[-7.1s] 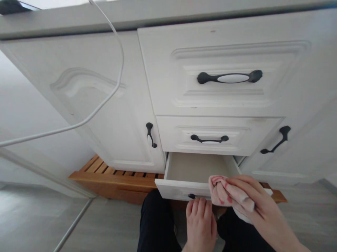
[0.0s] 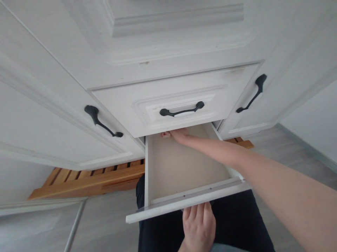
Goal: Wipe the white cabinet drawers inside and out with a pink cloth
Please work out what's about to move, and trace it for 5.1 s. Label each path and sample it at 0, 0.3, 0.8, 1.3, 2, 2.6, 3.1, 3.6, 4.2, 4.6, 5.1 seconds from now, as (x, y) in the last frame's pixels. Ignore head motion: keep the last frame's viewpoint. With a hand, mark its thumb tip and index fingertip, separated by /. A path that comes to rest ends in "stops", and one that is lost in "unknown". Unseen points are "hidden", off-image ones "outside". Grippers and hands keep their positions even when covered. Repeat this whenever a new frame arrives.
pink cloth: (166, 134) (156, 140) (170, 165) (170, 140) (183, 131) (199, 178) (204, 175) (210, 172) (162, 152) (162, 187) (178, 186)
white drawer with black handle: (185, 175) (184, 174) (189, 178) (187, 174) (186, 173) (183, 175) (185, 173) (185, 172) (191, 177) (192, 182) (192, 190)
left hand: (206, 209)/(210, 201) (206, 210)/(210, 202) (205, 209)/(210, 202) (206, 210)/(210, 202) (206, 208)/(210, 202) (206, 208)/(209, 202) (206, 207)/(209, 203) (207, 210)/(209, 202) (207, 210)/(210, 204) (207, 212)/(211, 205) (208, 214)/(211, 208)
right hand: (164, 129)/(164, 132) (158, 143)/(157, 143) (174, 161)/(169, 160) (176, 147)/(173, 147) (185, 131)/(181, 134) (208, 176)/(204, 176) unknown

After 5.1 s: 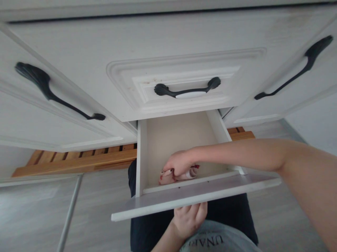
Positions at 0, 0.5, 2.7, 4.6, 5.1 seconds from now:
pink cloth: (173, 176) (229, 169) hidden hidden (260, 156)
white drawer with black handle: (187, 179) (182, 170) (183, 166) (198, 220) hidden
left hand: (201, 203)/(205, 200) (200, 201)/(205, 198) (199, 201)/(204, 201) (201, 198)/(206, 196) (200, 184)/(203, 177)
right hand: (176, 176)/(171, 178) (224, 169)/(223, 171) unknown

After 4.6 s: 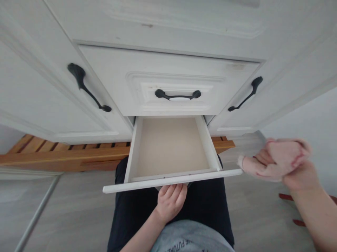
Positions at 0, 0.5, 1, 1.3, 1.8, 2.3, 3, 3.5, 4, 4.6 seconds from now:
pink cloth: hidden (227, 150) (130, 152) (127, 135) (133, 138) (150, 143) (129, 123) (178, 126) (201, 127) (133, 135)
white drawer with black handle: (171, 158) (173, 155) (165, 155) (163, 142) (159, 132) (164, 129) (167, 129) stops
left hand: (183, 190)/(186, 187) (182, 177)/(185, 170) (180, 171)/(183, 160) (179, 154)/(181, 145) (177, 144)/(179, 135) (180, 150)/(184, 140) (166, 186)/(173, 173) (163, 187)/(169, 178) (166, 192)/(171, 185) (173, 196)/(173, 190)

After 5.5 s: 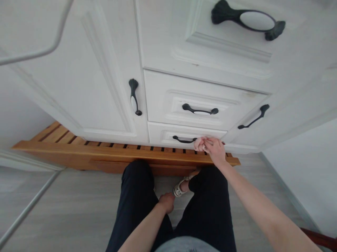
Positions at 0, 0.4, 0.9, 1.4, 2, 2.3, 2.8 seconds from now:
pink cloth: (203, 143) (175, 151) (159, 148) (192, 151) (201, 145) (207, 141) (225, 150)
right hand: (206, 147)/(203, 143) (176, 154)/(173, 152) (157, 150)/(157, 148) (191, 152)/(188, 150) (200, 145)/(198, 145) (209, 140)/(205, 139) (228, 149)/(225, 147)

